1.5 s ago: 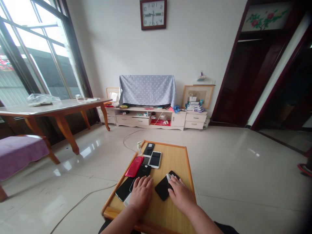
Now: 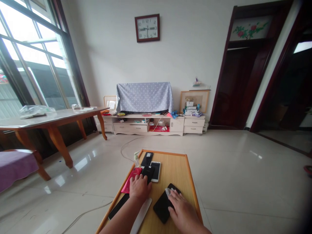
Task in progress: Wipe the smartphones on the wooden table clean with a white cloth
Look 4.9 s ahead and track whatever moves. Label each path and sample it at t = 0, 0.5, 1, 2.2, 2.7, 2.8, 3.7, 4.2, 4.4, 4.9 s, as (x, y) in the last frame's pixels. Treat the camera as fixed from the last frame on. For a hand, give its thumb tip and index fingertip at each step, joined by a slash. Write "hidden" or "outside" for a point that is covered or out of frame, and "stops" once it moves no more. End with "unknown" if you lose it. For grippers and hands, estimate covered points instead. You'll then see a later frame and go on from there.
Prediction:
white cloth: (168, 192) (169, 192) (168, 194) (172, 194) (171, 194) (171, 193) (169, 189) (169, 190) (168, 191) (160, 206)
black smartphone: (166, 203) (167, 202) (167, 206) (170, 205) (170, 206) (170, 204) (168, 200) (168, 202) (168, 203) (163, 215)
white smartphone with gold back: (141, 215) (141, 208) (141, 213) (144, 216) (142, 204) (144, 184) (140, 173) stops
left hand: (151, 182)/(147, 180) (148, 208)/(144, 198) (147, 222)/(146, 210) (146, 223)/(140, 198) (144, 195)/(144, 197) (144, 186)/(145, 186) (144, 178)/(148, 174) (155, 200)/(156, 195) (165, 228)/(159, 206) outside/(152, 214)
right hand: (172, 210)/(168, 196) (172, 210)/(168, 194) (171, 212)/(168, 197) (175, 211)/(171, 197) (176, 211)/(171, 194) (176, 211)/(171, 195) (172, 205)/(168, 192) (172, 205)/(168, 193) (170, 205)/(168, 194) (160, 223)/(159, 208)

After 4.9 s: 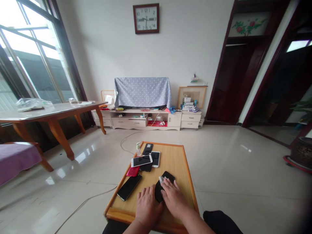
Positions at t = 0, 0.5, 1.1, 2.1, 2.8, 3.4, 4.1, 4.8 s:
white cloth: (161, 180) (156, 196) (163, 190) (169, 179) (163, 190) (160, 200) (159, 204) (156, 203)
black smartphone: (164, 187) (162, 189) (164, 194) (164, 194) (165, 194) (168, 201) stops
left hand: (160, 201)/(155, 187) (154, 204)/(153, 190) (159, 209)/(155, 194) (161, 211)/(156, 192) (160, 209)/(155, 191) (158, 212)/(155, 194) (158, 215)/(154, 189) (155, 210)/(152, 189)
right hand: (162, 191)/(160, 182) (158, 204)/(154, 194) (165, 200)/(161, 191) (169, 184)/(166, 179) (165, 201)/(161, 193) (161, 211)/(156, 202) (163, 217)/(157, 205) (157, 211)/(152, 201)

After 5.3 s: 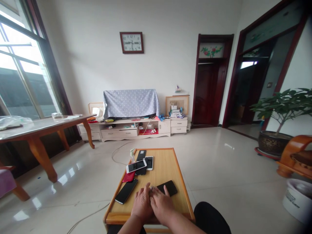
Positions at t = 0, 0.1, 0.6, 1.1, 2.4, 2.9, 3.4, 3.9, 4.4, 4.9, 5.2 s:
white cloth: (151, 189) (156, 186) (157, 185) (161, 175) (156, 166) (156, 167) (155, 168) (155, 169) (155, 170) (159, 170) (166, 163)
black smartphone: (164, 190) (163, 192) (163, 192) (161, 185) (161, 169) stops
right hand: (154, 196)/(149, 190) (158, 192)/(154, 186) (158, 192)/(154, 187) (161, 181)/(159, 177) (157, 171)/(154, 168) unknown

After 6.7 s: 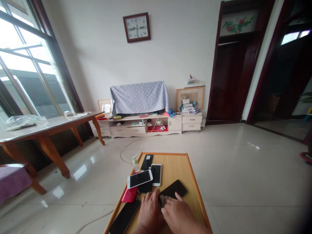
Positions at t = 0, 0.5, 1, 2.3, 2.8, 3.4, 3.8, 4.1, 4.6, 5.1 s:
white cloth: (163, 200) (163, 201) (161, 200) (162, 198) (162, 198) (162, 199) (169, 183) (162, 194) (166, 185) (171, 183)
right hand: (164, 208)/(159, 208) (162, 210)/(159, 208) (161, 208)/(156, 206) (160, 208)/(155, 201) (161, 209)/(156, 202) (162, 210)/(155, 203) (169, 194)/(166, 186) (161, 204)/(157, 194) (167, 197)/(164, 189) (171, 195)/(168, 187)

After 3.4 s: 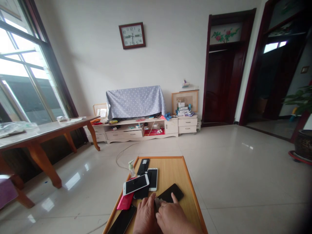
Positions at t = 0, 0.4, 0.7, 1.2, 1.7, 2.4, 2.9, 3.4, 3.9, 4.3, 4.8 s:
white cloth: (158, 203) (165, 186) (157, 199) (162, 189) (166, 187) (157, 203) (159, 204) (164, 203) (161, 205) (169, 192) (176, 187)
right hand: (158, 214)/(150, 208) (165, 197)/(161, 190) (157, 208)/(153, 199) (163, 201)/(160, 193) (166, 199)/(164, 191) (157, 215)/(153, 206) (159, 218)/(157, 211) (163, 213)/(162, 209) (160, 216)/(159, 210) (166, 203)/(166, 198) (172, 194)/(173, 192)

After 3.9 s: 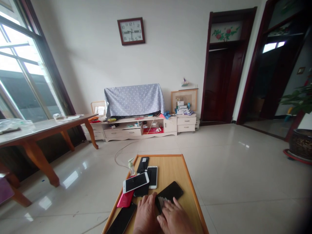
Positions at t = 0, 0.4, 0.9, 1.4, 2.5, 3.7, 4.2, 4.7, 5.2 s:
white cloth: (162, 202) (170, 190) (177, 184) (166, 193) (165, 189) (162, 186) (163, 185) (168, 186) (175, 187)
right hand: (162, 213)/(161, 207) (167, 200)/(167, 196) (173, 192)/(174, 190) (165, 202)/(163, 199) (165, 198)/(162, 194) (163, 197)/(160, 190) (163, 197)/(160, 190) (166, 200)/(165, 192) (172, 200)/(172, 192)

